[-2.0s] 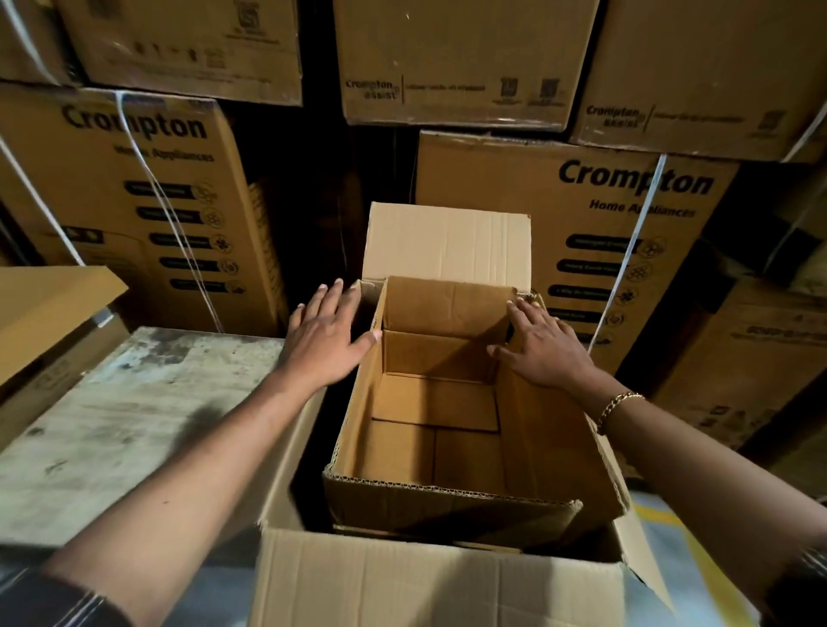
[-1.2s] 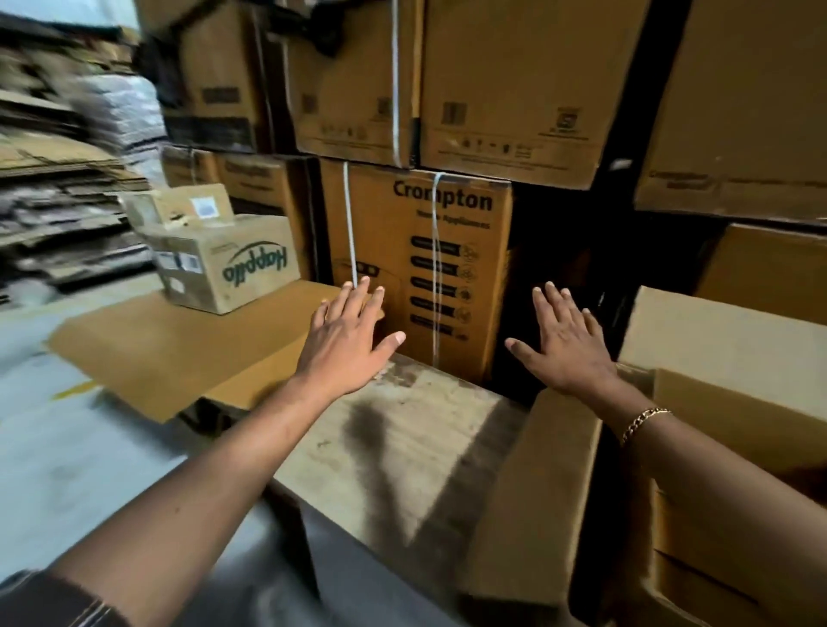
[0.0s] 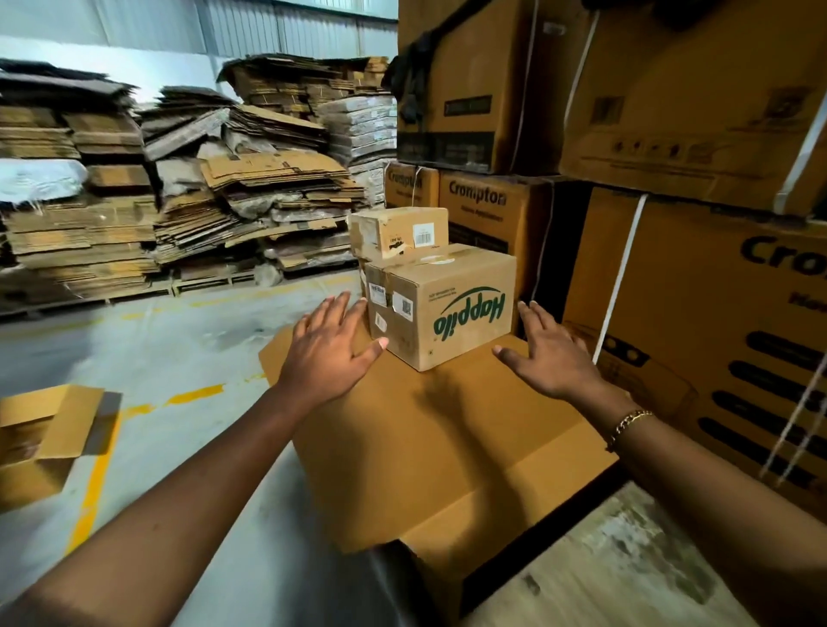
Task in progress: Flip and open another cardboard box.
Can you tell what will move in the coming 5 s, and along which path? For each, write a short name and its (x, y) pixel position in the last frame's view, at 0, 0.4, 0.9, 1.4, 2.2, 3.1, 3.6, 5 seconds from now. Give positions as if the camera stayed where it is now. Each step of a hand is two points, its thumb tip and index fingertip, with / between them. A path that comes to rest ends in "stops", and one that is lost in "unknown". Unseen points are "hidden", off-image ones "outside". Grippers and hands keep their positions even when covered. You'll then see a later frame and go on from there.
Happilo cardboard box: (442, 304) (442, 304) (422, 293) (430, 294) (466, 338) (475, 356) (520, 394) outside
left hand: (383, 336)/(359, 297) (383, 294)/(370, 273) (371, 265)/(367, 261) (391, 255)/(385, 264) (459, 322)/(464, 296) (414, 300)/(414, 316) (431, 304)/(465, 312) (599, 577)/(613, 524)
right hand: (495, 344)/(522, 299) (461, 305)/(485, 279) (427, 272)/(457, 275) (437, 283)/(443, 292) (478, 407)/(470, 423) (471, 339)/(485, 357) (534, 426)/(525, 435) outside

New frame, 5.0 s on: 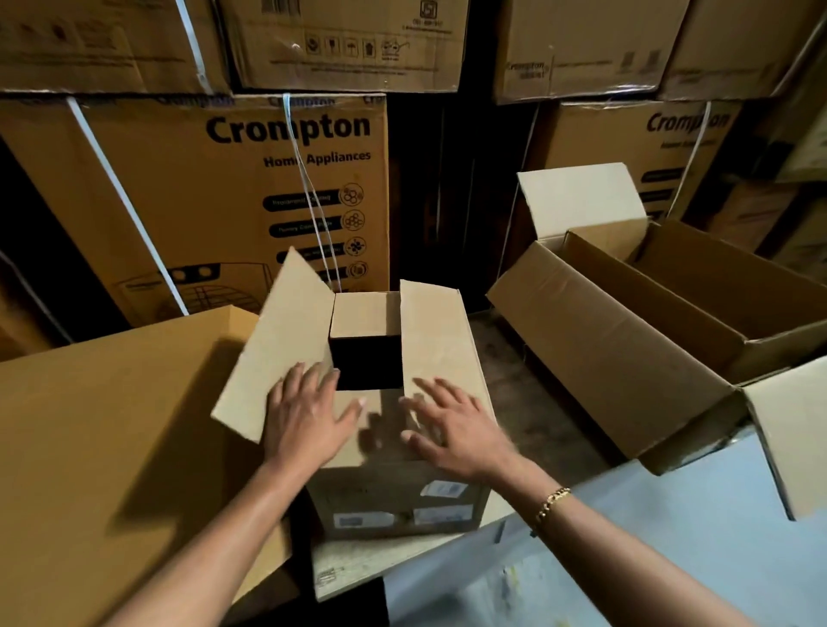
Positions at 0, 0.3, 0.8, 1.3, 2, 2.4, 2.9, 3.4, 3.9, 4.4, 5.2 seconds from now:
Happilo cardboard box: (388, 401) (379, 404) (390, 403) (391, 400) (405, 409) (398, 403) (412, 402) (408, 396) (404, 403) (404, 391) (421, 387)
left hand: (362, 400)/(334, 371) (339, 420)/(321, 394) (347, 390)/(324, 388) (313, 403)/(327, 402) (352, 491)/(307, 398) (341, 365)/(304, 339) (330, 372)/(312, 338) (331, 371)/(313, 335) (329, 370)/(317, 337) (336, 380)/(312, 352) (342, 437)/(328, 431)
right hand: (404, 431)/(401, 398) (417, 403)/(425, 391) (483, 400)/(496, 417) (496, 415)/(503, 404) (475, 484)/(506, 405) (471, 484)/(504, 399) (405, 370)/(428, 339) (427, 311)/(430, 283) (430, 309)/(436, 293) (478, 386)/(492, 349) (503, 434)/(504, 407)

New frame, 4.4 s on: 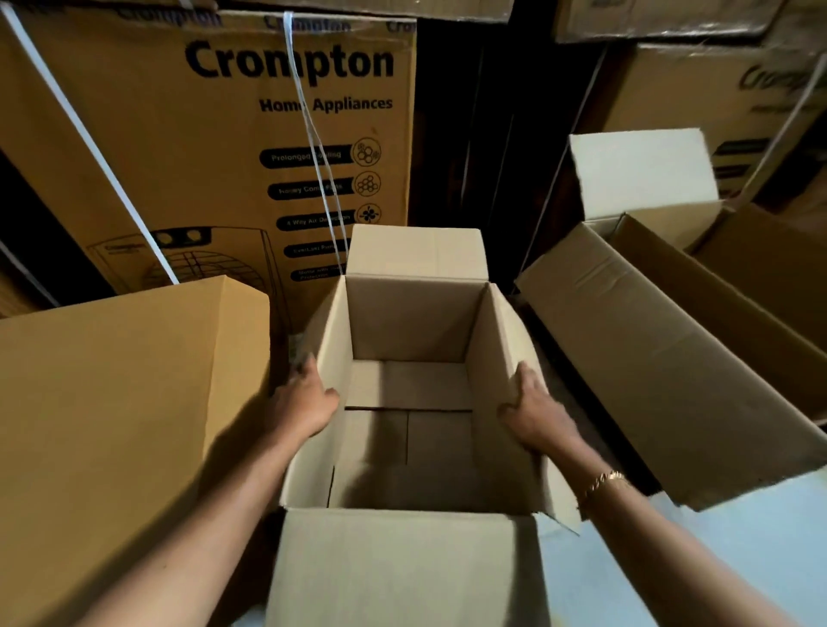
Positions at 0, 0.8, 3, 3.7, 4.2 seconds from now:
Happilo cardboard box: (413, 407) (435, 407) outside outside outside
left hand: (333, 388)/(307, 351) (335, 463)/(320, 450) outside outside outside
right hand: (504, 409)/(523, 362) (532, 480)/(534, 439) outside outside outside

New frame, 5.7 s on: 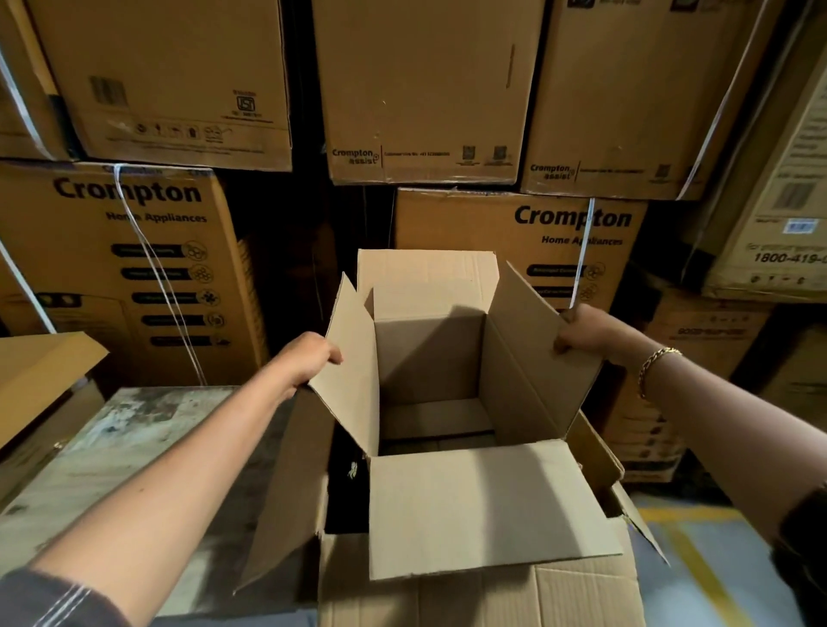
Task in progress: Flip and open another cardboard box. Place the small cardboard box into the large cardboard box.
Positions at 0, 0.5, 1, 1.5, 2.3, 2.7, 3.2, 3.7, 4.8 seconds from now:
left hand: (341, 358)/(340, 358) (351, 381)/(350, 380) (317, 409)/(300, 413) (379, 408)/(346, 385) (429, 489)/(390, 436) (418, 455)/(379, 411) (383, 423)/(346, 388) (385, 406)/(353, 367) outside
right hand: (551, 350)/(557, 336) (548, 375)/(549, 370) (588, 402)/(605, 389) (551, 407)/(564, 371) (504, 469)/(528, 427) (505, 445)/(530, 406) (507, 428)/(534, 389) (501, 395)/(524, 360) outside

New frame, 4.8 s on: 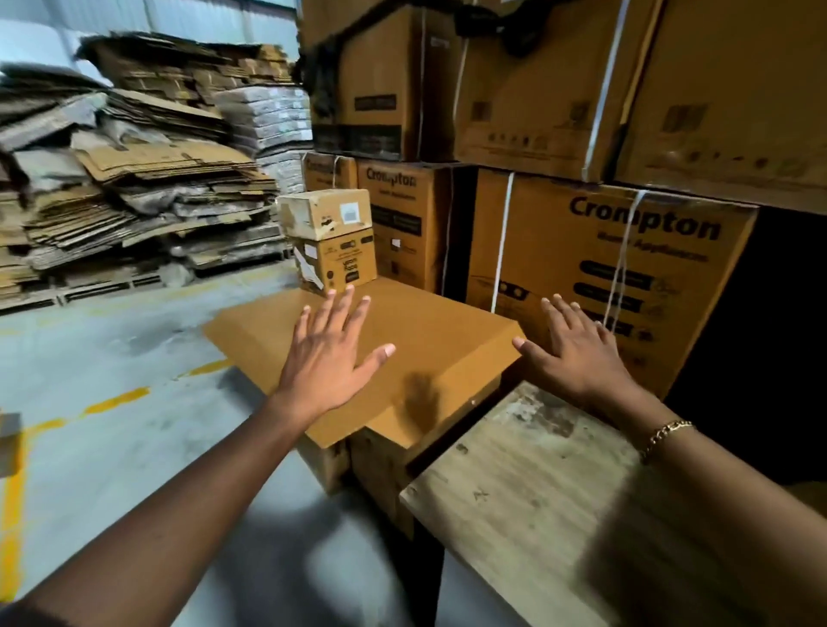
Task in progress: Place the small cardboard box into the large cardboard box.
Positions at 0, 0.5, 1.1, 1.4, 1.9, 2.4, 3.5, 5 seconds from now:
small pale taped cardboard box: (324, 213) (324, 213) (324, 213) (324, 213) (324, 213) (320, 215) (353, 217) (376, 303)
left hand: (390, 342)/(364, 292) (279, 272)/(259, 249) (214, 238)/(209, 230) (227, 220)/(230, 214) (249, 209)/(251, 209) (277, 191)/(281, 202) (298, 177)/(311, 179) (332, 251)/(358, 261)
right hand: (518, 335)/(544, 295) (374, 265)/(392, 246) (289, 237)/(309, 225) (291, 227)/(314, 219) (299, 218)/(321, 217) (303, 190)/(328, 200) (337, 229)/(337, 233) (363, 294)/(364, 302)

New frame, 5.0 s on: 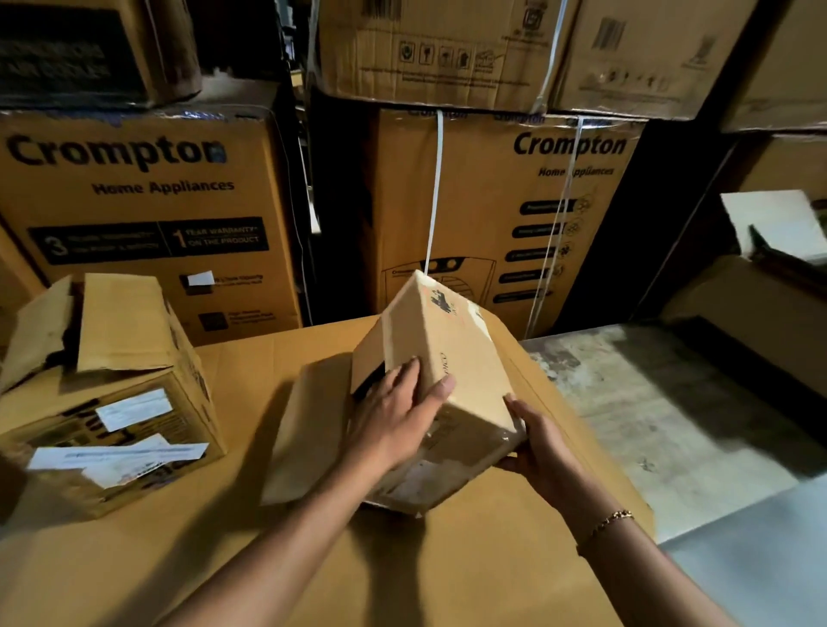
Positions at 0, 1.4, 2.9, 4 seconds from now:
small pale taped cardboard box: (426, 394) (478, 418) (485, 425) (470, 420)
left hand: (450, 377)/(422, 355) (416, 409)/(382, 389) (436, 402)/(397, 405) (447, 403)/(392, 401)
right hand: (504, 400)/(487, 410) (579, 363)/(574, 320) (589, 456)/(567, 448) (524, 334)/(530, 302)

